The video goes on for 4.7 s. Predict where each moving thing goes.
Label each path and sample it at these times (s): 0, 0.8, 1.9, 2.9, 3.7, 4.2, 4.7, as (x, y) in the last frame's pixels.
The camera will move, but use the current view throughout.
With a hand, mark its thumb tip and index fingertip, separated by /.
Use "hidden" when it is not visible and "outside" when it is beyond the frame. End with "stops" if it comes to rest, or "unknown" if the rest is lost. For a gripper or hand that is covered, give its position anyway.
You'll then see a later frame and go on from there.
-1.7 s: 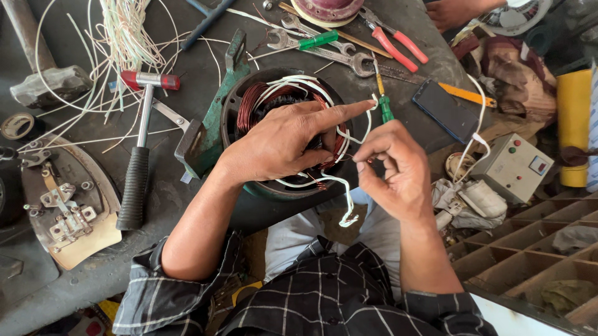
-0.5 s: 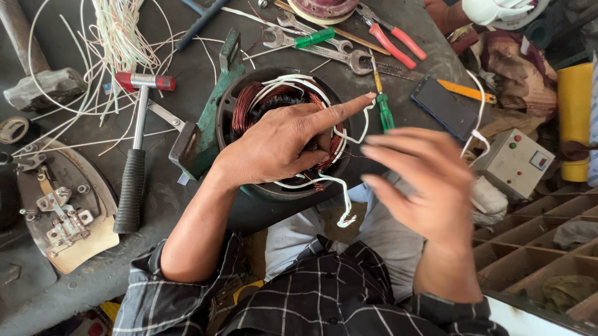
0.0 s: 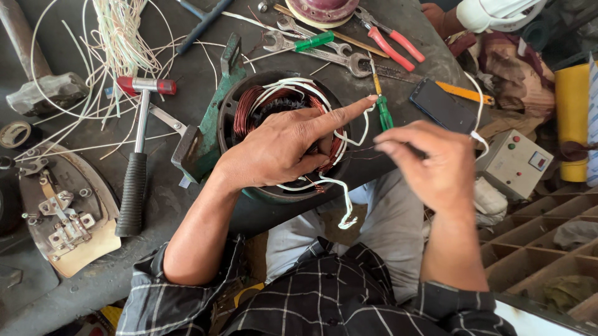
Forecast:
thin copper wire strand: (376, 149) (337, 160) (313, 163) hidden hidden hidden (376, 154)
left hand: (325, 164)/(371, 91) (325, 164)/(368, 89) (297, 163)/(327, 119) (301, 213)/(326, 144) (311, 211)/(318, 158) (313, 208)/(314, 145) (311, 200)/(302, 144)
right hand: (383, 143)/(381, 136) (334, 163)/(337, 149) (317, 170)/(320, 162) (326, 182)/(326, 167) (326, 189)/(323, 175) (315, 205)/(316, 201) (372, 211)/(372, 206)

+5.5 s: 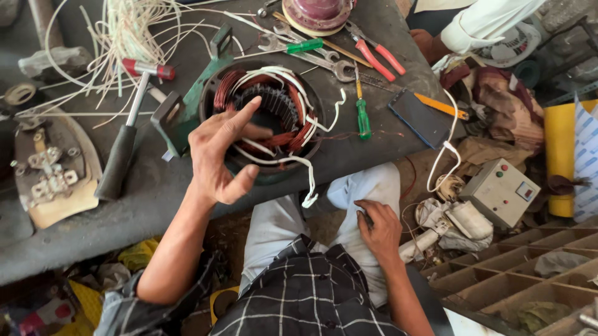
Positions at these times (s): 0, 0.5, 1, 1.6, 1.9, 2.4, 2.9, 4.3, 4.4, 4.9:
white sleeved lead wire with knotted end: (335, 116) (335, 116) (331, 125) (335, 99) (335, 106) (336, 97) (303, 100) (284, 78) stops
left hand: (259, 167)/(258, 100) (337, 265)/(337, 258) (354, 280)/(356, 274) (360, 290)/(355, 284) (356, 290)/(353, 288) (354, 284)/(344, 281) (343, 282)/(341, 275) (344, 284)/(345, 278) stops
right hand: (359, 214)/(358, 204) (395, 176)/(397, 160) (354, 157)/(361, 147) (361, 124)/(363, 116) (357, 131)/(358, 123) (353, 123)/(353, 111) (319, 136)/(327, 127) (299, 116)/(302, 104) (299, 114)/(303, 105) (304, 118)/(307, 107)

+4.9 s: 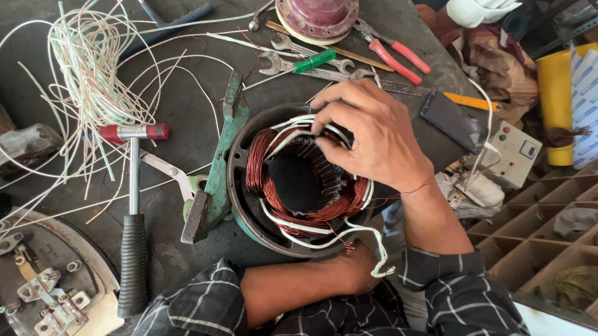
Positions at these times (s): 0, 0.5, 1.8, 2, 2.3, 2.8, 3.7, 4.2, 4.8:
white sleeved lead wire with knotted end: (325, 129) (325, 129) (299, 126) (303, 123) (310, 118) (299, 125) (355, 140) (354, 136) (374, 148)
right hand: (322, 139)/(325, 129) (320, 140)/(324, 134) (314, 119)/(302, 109) (310, 119)/(301, 108) (305, 129)/(301, 118) (291, 133)/(285, 124) (365, 142)/(361, 131) (364, 134)/(362, 126) (377, 149)/(378, 139)

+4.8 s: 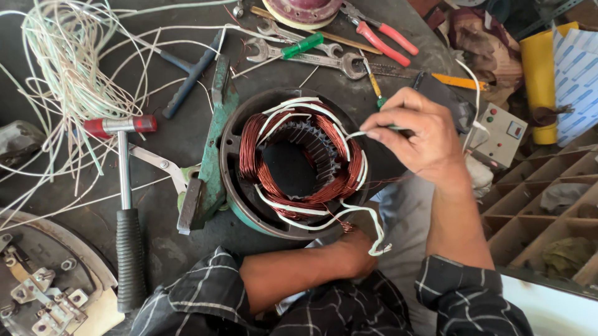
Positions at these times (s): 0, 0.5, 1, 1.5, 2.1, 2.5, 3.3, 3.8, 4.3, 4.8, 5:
white sleeved lead wire with knotted end: (366, 133) (368, 105) (374, 90) (367, 97) (377, 95) stops
left hand: (366, 264)/(361, 261) (352, 242)/(348, 240) (337, 242)/(335, 238) (337, 257)/(336, 254) (340, 270)/(341, 267) stops
right hand: (369, 135)/(369, 124) (366, 109)/(360, 99) (389, 81)/(383, 69) (390, 81)/(384, 68) (345, 66)/(339, 63) (293, 116)/(298, 101) (280, 122)/(265, 111) (276, 138)/(254, 135) (286, 152)/(258, 154) (313, 171)/(283, 174) (322, 177)/(294, 182)

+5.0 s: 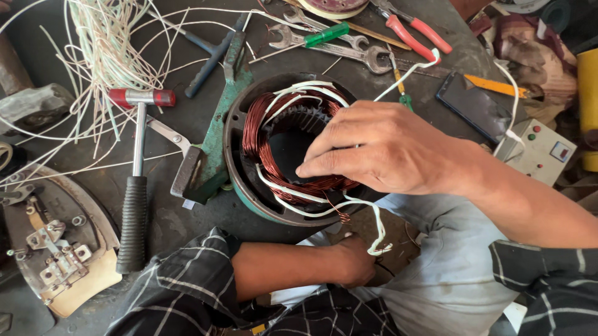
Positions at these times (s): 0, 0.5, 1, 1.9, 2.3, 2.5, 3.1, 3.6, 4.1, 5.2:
thin copper wire strand: hidden hidden hidden (391, 213) (388, 215) (386, 215) (381, 218) (382, 211) (382, 205) (379, 209)
left hand: (349, 279)/(351, 275) (353, 280)/(354, 276) (365, 293)/(362, 289) (369, 305)/(368, 300) (373, 306)/(373, 300) (374, 308)/(374, 302) (374, 310)/(375, 303) (374, 306)/(376, 298) (374, 303)/(376, 294) (368, 299)/(366, 293)
right hand: (332, 172)/(302, 172) (366, 176)/(346, 164) (392, 193)/(379, 175) (403, 213)/(397, 203) (412, 177)/(394, 168) (415, 177)/(395, 168) (412, 212)/(400, 191) (418, 210)/(395, 199) (406, 210)/(391, 196) (399, 228)/(382, 207)

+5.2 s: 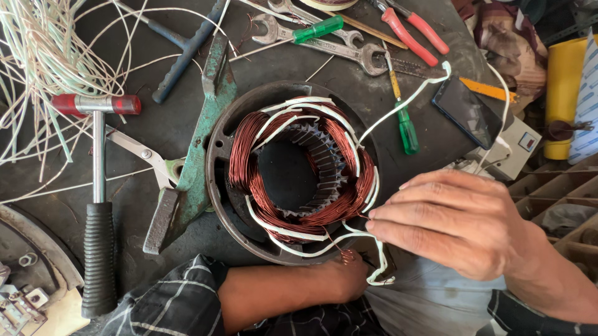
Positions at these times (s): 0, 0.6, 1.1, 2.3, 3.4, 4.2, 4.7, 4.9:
thin copper wire strand: (372, 220) (383, 228) (390, 235) (393, 221) (393, 221) (419, 219) stops
left hand: (350, 288)/(348, 281) (347, 289)/(345, 284) (342, 287)/(341, 281) (345, 287)/(343, 281) (355, 288)/(352, 274) (339, 290)/(336, 283) (345, 287)/(341, 279) (355, 287)/(352, 281)
right hand: (392, 241)/(376, 220) (409, 229)/(390, 234) (393, 251)/(379, 229) (378, 173)/(363, 157) (385, 177)/(356, 164) (367, 226)/(366, 207) (423, 301)/(401, 267) (403, 331)/(374, 291)

